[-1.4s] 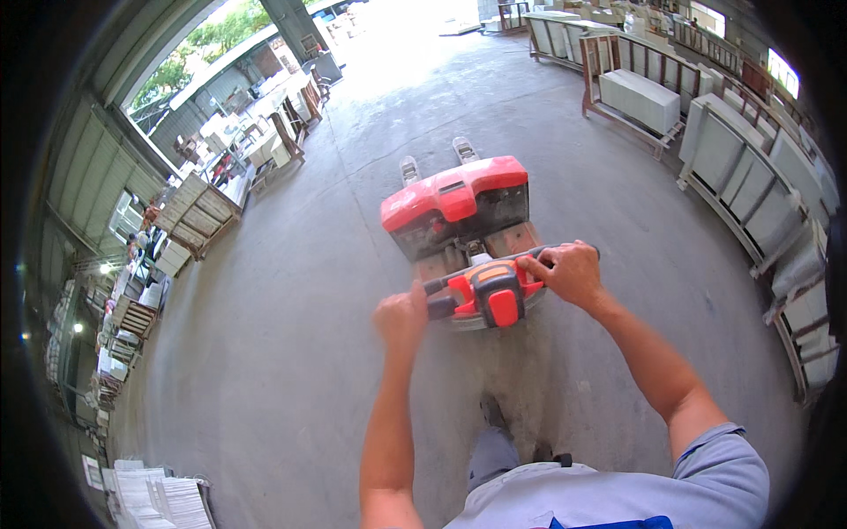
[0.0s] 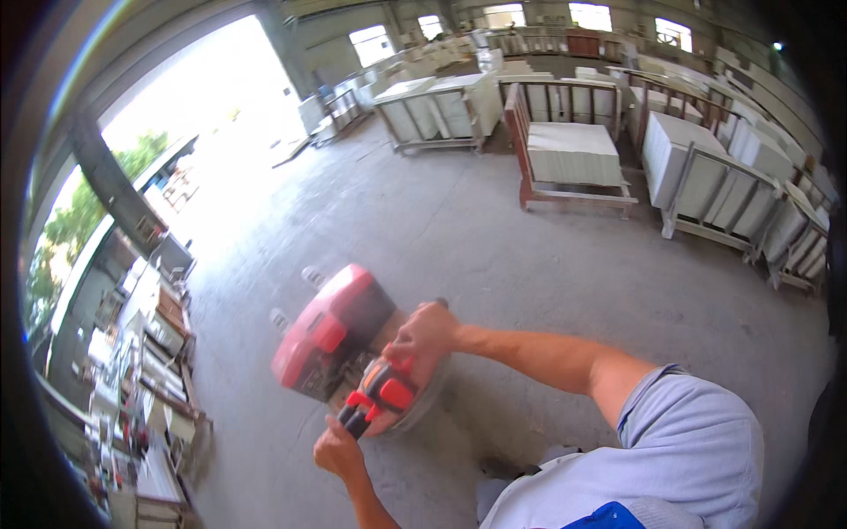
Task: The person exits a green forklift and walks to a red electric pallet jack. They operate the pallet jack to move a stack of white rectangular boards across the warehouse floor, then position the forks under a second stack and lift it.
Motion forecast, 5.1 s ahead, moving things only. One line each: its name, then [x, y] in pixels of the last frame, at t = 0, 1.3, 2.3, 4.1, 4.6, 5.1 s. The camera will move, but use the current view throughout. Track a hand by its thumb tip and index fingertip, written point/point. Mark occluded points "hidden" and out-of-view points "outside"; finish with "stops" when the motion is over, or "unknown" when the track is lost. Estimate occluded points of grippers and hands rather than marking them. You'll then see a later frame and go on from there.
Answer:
red electric pallet jack: [344, 350] [222, 232] [206, 216] [202, 199] stops
left hand: [329, 418]/[339, 433] [215, 248]/[218, 259] [202, 225]/[204, 232] [198, 205]/[199, 209] [198, 201]/[199, 205] [199, 195]/[200, 199]
right hand: [389, 357]/[413, 345] [235, 225]/[244, 225] [216, 210]/[222, 210] [206, 196]/[210, 196] [205, 193]/[208, 193] [206, 189]/[209, 189]

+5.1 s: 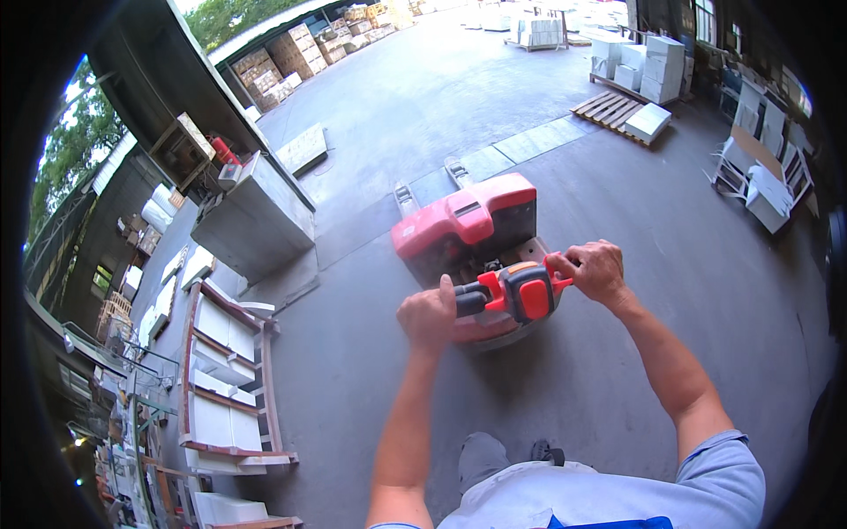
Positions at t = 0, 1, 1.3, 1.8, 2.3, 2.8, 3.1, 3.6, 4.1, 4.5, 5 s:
red electric pallet jack: [478, 249] [411, 95] [407, 85] [397, 75] [390, 65] [371, 65] [363, 65] [356, 62] [347, 62] stops
left hand: [445, 278]/[443, 301] [413, 99]/[411, 111] [418, 84]/[414, 94] [420, 67]/[414, 73] [408, 58]/[403, 63] [384, 66]/[382, 70] [360, 73]/[360, 78] [340, 74]/[340, 79] [333, 72]/[334, 77] [330, 71]/[330, 75] [328, 67]/[329, 71]
right hand: [549, 260]/[571, 268] [455, 88]/[468, 94] [454, 74]/[462, 79] [445, 58]/[452, 61] [425, 50]/[431, 53] [401, 58]/[405, 60] [379, 64]/[385, 65] [357, 65]/[364, 66] [348, 63]/[354, 64] [344, 62]/[350, 64] [343, 59]/[347, 60]

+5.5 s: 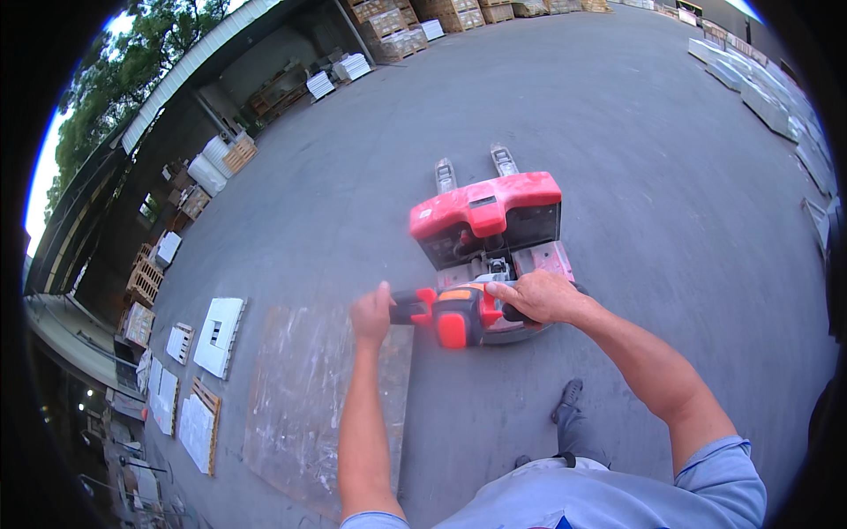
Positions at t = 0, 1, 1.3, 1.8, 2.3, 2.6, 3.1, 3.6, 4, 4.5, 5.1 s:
red electric pallet jack: [492, 245] [457, 117] [456, 101] [446, 79] [445, 71] [450, 67] [453, 63] [462, 57] [467, 58] [465, 62] [473, 60]
left hand: [384, 283]/[390, 305] [425, 142]/[426, 154] [430, 118]/[431, 129] [441, 87]/[441, 94] [449, 76]/[448, 82] [452, 73]/[452, 80] [462, 67]/[461, 74] [454, 66]/[454, 73] [452, 67]/[453, 74] [475, 68]/[474, 74] [483, 63]/[483, 69]
right hand: [503, 296]/[507, 297] [471, 131]/[490, 146] [469, 110]/[483, 121] [473, 79]/[482, 85] [476, 69]/[484, 73] [479, 66]/[486, 71] [487, 60]/[493, 64] [481, 58]/[489, 62] [480, 59]/[488, 64] [496, 61]/[501, 64] [501, 58]/[506, 61]

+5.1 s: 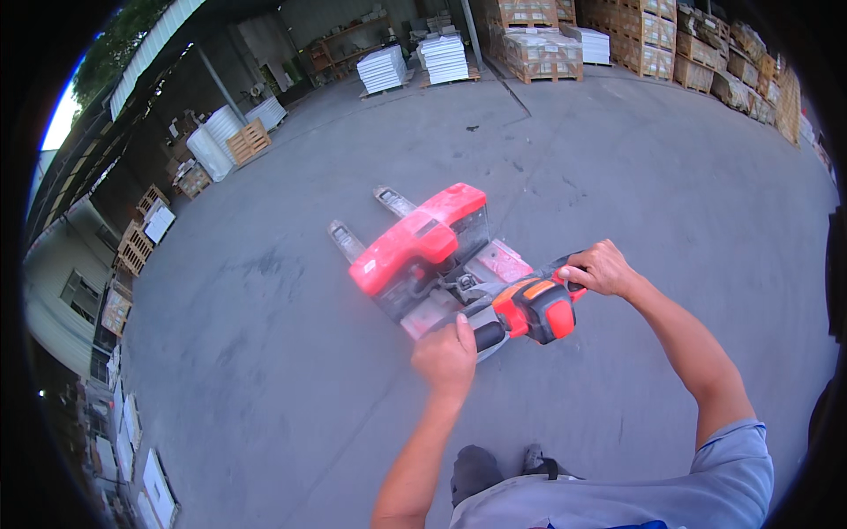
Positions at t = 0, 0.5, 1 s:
red electric pallet jack: [438, 266] [439, 252] [411, 228]
left hand: [462, 318]/[457, 333] [509, 314]/[497, 332] [464, 276]/[456, 294]
right hand: [560, 271]/[574, 274] [569, 262]/[581, 264] [514, 229]/[525, 229]

